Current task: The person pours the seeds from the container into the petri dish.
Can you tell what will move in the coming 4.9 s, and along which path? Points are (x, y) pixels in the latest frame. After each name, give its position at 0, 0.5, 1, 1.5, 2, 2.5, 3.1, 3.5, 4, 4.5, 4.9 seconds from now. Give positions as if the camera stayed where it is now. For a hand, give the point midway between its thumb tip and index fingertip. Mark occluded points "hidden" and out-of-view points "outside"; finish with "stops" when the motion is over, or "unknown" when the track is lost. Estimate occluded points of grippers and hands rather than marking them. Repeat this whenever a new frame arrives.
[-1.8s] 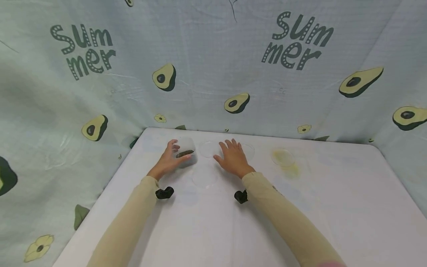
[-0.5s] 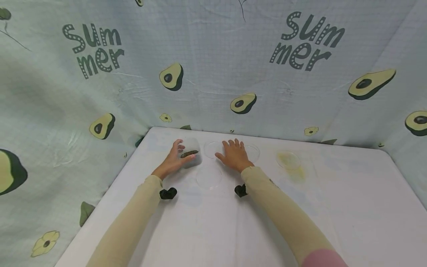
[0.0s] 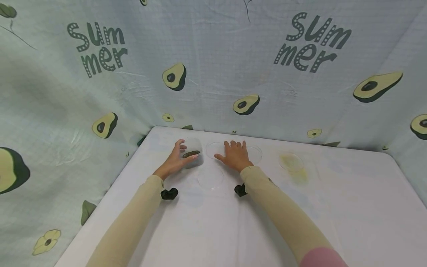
clear plastic seed container: (191, 152) (191, 152) (191, 152) (191, 152) (191, 151) (191, 146) (194, 143) (195, 141) (198, 142) (200, 141) (204, 140)

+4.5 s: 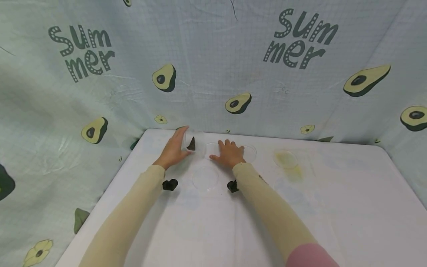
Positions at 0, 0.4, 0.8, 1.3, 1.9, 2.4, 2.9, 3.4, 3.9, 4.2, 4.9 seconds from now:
clear plastic seed container: (193, 142) (198, 141) (201, 141) (204, 140) (207, 140) (209, 141) stops
left hand: (187, 139) (191, 138) (195, 138) (198, 137) (201, 136) (203, 136) (205, 136) stops

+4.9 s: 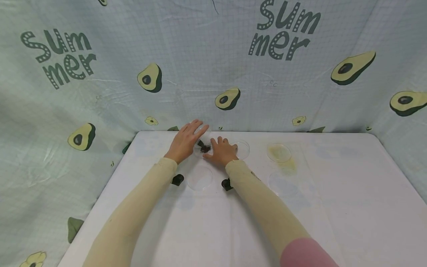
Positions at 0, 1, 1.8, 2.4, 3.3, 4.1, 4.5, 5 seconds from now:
clear plastic seed container: (202, 139) (195, 136) (187, 137) (181, 140) (178, 143) stops
left hand: (198, 133) (187, 133) (181, 135) (177, 138) (173, 141) (177, 134) stops

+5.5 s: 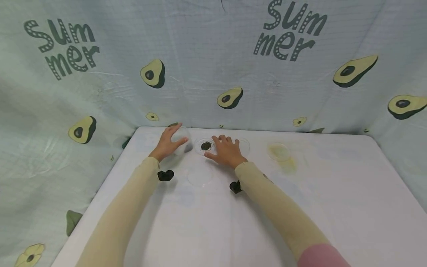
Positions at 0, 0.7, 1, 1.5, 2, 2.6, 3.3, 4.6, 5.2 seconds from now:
clear round petri dish lid: (199, 175) (199, 175) (199, 175) (199, 175) (199, 175) (200, 176) (202, 171) (205, 158) (205, 156)
right hand: (206, 146) (204, 153) (201, 156) (197, 167) (197, 173) (199, 176) (200, 170) (203, 159) (203, 157)

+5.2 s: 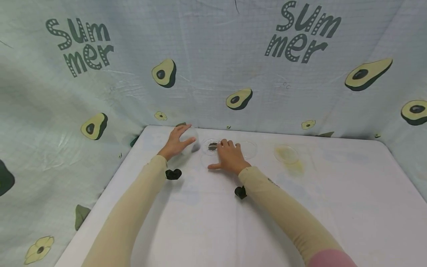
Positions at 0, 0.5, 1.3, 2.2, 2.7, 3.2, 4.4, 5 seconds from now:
clear round petri dish lid: (212, 156) (212, 153) (211, 150) stops
right hand: (211, 157) (210, 155) (210, 152) (210, 148) (209, 147) (210, 148) (224, 143) (233, 144)

